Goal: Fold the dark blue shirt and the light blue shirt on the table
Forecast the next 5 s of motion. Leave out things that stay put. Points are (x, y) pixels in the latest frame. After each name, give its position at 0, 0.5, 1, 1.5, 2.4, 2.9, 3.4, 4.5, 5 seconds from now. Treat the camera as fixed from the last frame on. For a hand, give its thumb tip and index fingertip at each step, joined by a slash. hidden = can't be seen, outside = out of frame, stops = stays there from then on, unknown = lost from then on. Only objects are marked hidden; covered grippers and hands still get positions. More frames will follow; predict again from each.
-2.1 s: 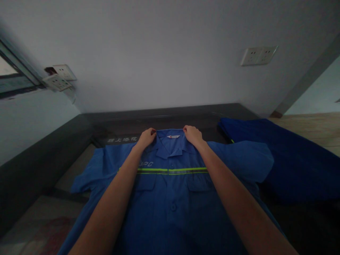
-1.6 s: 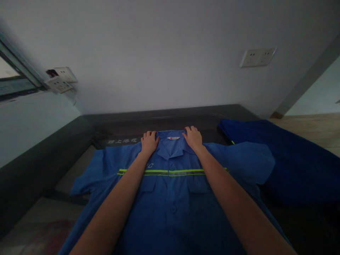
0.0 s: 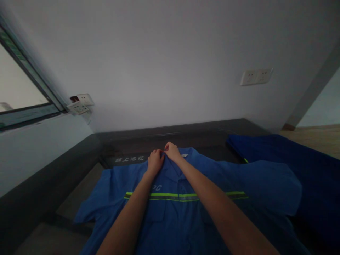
light blue work shirt with reflective stripe: (183, 222) (183, 223) (184, 224) (184, 224) (184, 225) (185, 227) (182, 222) (183, 226) (189, 232)
left hand: (163, 155)/(162, 153) (173, 154)/(176, 151) (198, 171)/(197, 161) stops
right hand: (166, 151)/(164, 148) (185, 143)/(178, 144) (186, 151)/(190, 152) (185, 147)/(190, 149) (263, 154)/(266, 154) (295, 165)/(294, 161) (311, 175)/(306, 167) (333, 221)/(320, 217) outside/(337, 227)

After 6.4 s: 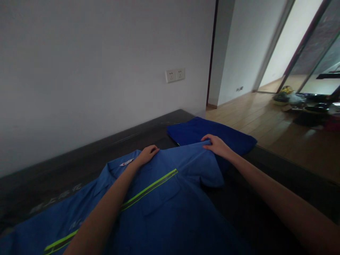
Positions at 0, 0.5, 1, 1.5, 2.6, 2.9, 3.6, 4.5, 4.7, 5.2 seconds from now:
light blue work shirt with reflective stripe: (130, 221) (131, 224) (133, 232) (125, 253) (125, 252) (125, 253) (125, 254) outside outside outside
left hand: (159, 150)/(158, 152) (160, 149)/(160, 144) (178, 164)/(176, 154) (186, 180)/(192, 175) (196, 190)/(195, 187) (197, 185)/(197, 181) (202, 201)/(205, 182) stops
right hand: (204, 147)/(202, 141) (210, 141)/(204, 136) (193, 170)/(191, 156) (202, 184)/(191, 182) (202, 181)/(195, 180) (213, 185)/(201, 176) (220, 195)/(210, 191) outside/(248, 224) outside (226, 230)/(214, 214)

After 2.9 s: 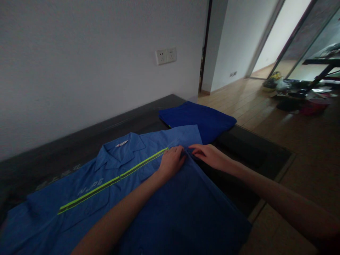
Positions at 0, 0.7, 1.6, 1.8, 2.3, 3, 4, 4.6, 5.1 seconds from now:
light blue work shirt with reflective stripe: (127, 202) (127, 201) (128, 205) (128, 206) (128, 207) (127, 201) (143, 201) (138, 202) (133, 207)
left hand: (184, 156)/(184, 153) (187, 167)/(190, 153) (188, 167)/(191, 153) (187, 167)/(190, 153) (188, 168)/(190, 153) (190, 167)/(190, 153) outside outside outside
right hand: (195, 154)/(187, 149) (200, 160)/(193, 159) (228, 195)/(218, 177) (249, 210)/(231, 193) (201, 180)/(193, 172) (192, 181)/(187, 168) (99, 197)/(92, 201) (79, 174)/(86, 165) unknown

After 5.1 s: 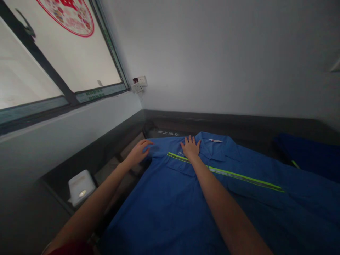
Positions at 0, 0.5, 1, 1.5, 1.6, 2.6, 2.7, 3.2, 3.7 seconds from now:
left hand: (147, 149)/(153, 145) (150, 161)/(155, 160) (149, 162)/(154, 158) (151, 163)/(155, 162) (151, 163)/(155, 163) (155, 161)/(156, 159) (155, 161)/(157, 158) (155, 162)/(156, 163) (156, 162)/(159, 160)

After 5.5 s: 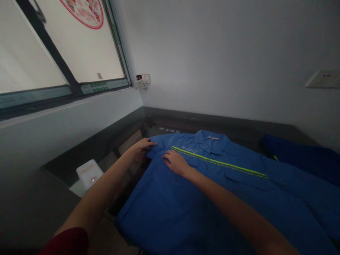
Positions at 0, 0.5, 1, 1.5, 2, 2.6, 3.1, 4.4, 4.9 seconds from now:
right hand: (165, 161)/(163, 159) (167, 159)/(162, 156) (190, 138)/(191, 138) (183, 139)/(180, 137) (166, 152)/(162, 153) (161, 150)/(159, 149) (159, 162)/(161, 155) (162, 158)/(161, 158) (161, 161)/(160, 158)

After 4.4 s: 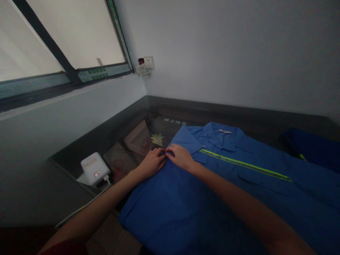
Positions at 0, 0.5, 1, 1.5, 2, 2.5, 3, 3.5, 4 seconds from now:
light blue work shirt with reflective stripe: (218, 188) (218, 189) (218, 189) (216, 188) (214, 186) (213, 186) (212, 185) (215, 186) (217, 188)
left hand: (165, 161)/(168, 158) (160, 160)/(159, 157) (155, 159)/(155, 154) (169, 161)/(171, 151) (166, 151)/(163, 155) (163, 154)/(161, 158) (169, 155)/(172, 149) (171, 164)/(174, 150) (160, 161)/(157, 158)
right hand: (167, 153)/(165, 153) (166, 156)/(165, 152) (164, 163)/(164, 150) (188, 126)/(189, 124) (182, 125)/(183, 126) (179, 126)/(181, 125) (185, 115)/(185, 118) (173, 134)/(175, 129) (181, 127)/(185, 127)

